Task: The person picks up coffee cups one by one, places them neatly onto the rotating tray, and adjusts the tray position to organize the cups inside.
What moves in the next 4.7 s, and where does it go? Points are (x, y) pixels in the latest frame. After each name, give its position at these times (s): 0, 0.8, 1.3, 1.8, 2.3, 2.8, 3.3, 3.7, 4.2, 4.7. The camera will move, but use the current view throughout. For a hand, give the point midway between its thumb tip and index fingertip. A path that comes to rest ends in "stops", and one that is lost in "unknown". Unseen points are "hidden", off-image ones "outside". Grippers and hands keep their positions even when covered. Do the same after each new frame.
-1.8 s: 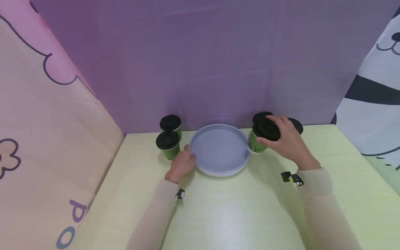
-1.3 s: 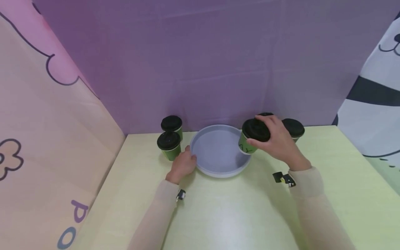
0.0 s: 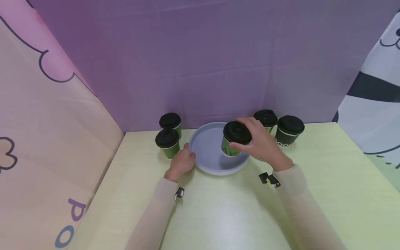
green coffee cup with black lid: (235, 138) (225, 145) (217, 150) (213, 151) (208, 151) (207, 151) stops
right hand: (234, 132) (224, 140) (216, 146) (211, 148) (208, 149) (208, 148) (210, 146) (224, 136) (247, 125) (268, 118)

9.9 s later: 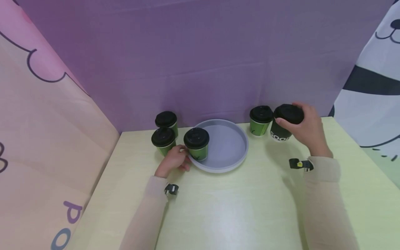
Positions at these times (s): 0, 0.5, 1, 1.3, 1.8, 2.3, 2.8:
black coffee cup with white lettering: (286, 122) (284, 122) (282, 122) (280, 123) (278, 123) (274, 124) (269, 124)
right hand: (286, 111) (284, 111) (282, 112) (280, 112) (278, 112) (273, 113) (270, 115)

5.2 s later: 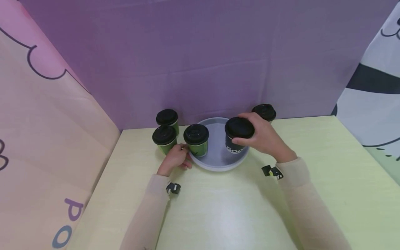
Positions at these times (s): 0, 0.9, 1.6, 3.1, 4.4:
black coffee cup with white lettering: (238, 135) (229, 141) (223, 145) (219, 146) (218, 147)
right hand: (237, 129) (226, 135) (220, 140) (217, 143) (218, 138)

